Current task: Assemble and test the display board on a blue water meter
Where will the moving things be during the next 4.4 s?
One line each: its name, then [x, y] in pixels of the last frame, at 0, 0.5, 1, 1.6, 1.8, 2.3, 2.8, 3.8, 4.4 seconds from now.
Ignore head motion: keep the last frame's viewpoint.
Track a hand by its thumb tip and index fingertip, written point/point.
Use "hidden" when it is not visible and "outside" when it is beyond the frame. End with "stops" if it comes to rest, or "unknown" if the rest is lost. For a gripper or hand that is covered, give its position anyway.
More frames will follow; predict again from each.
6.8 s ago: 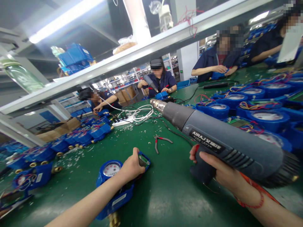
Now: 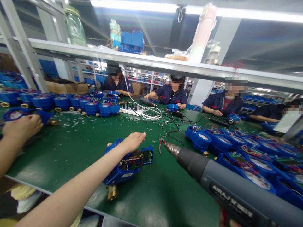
gray heat gun: hidden [227, 153] [236, 157] [234, 156] [234, 156] [229, 153] [228, 154] [228, 155] [228, 151]
left hand: [149, 138]/[144, 142] [149, 140]/[144, 145] [146, 142]/[146, 144] [145, 160]/[142, 149] [146, 159]/[141, 146] [146, 163]/[153, 149] [149, 166]/[153, 145] [141, 157]/[147, 144] [142, 150]/[147, 146]

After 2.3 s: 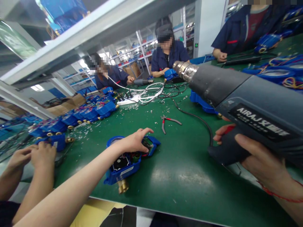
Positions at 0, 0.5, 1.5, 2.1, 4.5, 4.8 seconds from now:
gray heat gun: [253, 107] [251, 110] [251, 112] [249, 107] hidden [254, 124]
left hand: [147, 150]/[153, 132] [152, 152]/[152, 129] [139, 148]/[146, 129] [139, 139]/[146, 132] [145, 146]/[148, 126] [147, 145]/[148, 127]

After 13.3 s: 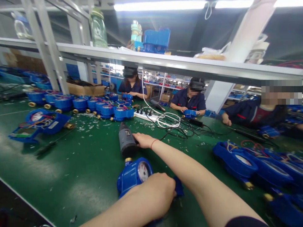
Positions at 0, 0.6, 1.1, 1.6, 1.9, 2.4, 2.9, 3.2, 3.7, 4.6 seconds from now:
blue water meter: [135, 183] [135, 183] [135, 183] [135, 183] [128, 221] [127, 224] [126, 225] [126, 223] [128, 220] [128, 221]
LCD display board in blue holder: [177, 187] [180, 210] outside outside outside stops
left hand: [175, 195]/[171, 197] [178, 188]/[175, 197] [188, 202]/[184, 204] outside outside outside outside outside outside outside
right hand: [134, 145]/[133, 140] outside/[183, 182] outside/[188, 206] outside/[189, 212] outside/[188, 214] outside/[187, 212] outside/[187, 212] outside/[186, 212] outside/[184, 209] outside/[183, 208]

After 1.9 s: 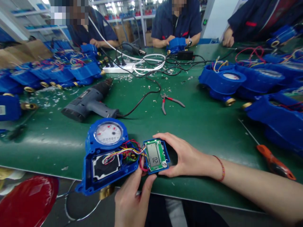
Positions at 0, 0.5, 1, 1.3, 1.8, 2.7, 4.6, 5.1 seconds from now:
blue water meter: [108, 158] [107, 159] [106, 160] [106, 159] [107, 157] [107, 158] [110, 156] [110, 151]
left hand: [149, 175]/[144, 161] [147, 176]/[144, 163] [149, 178]/[144, 164] [150, 175]/[144, 163] [153, 182]/[143, 163] [149, 179]/[146, 161] [160, 168]/[136, 143] [168, 162]/[140, 138]
right hand: [159, 174]/[152, 140] [158, 174]/[151, 139] [158, 174]/[151, 138] [159, 174]/[153, 139] [156, 182]/[151, 137] [155, 178]/[150, 137] [167, 179]/[150, 133] [169, 170]/[149, 135]

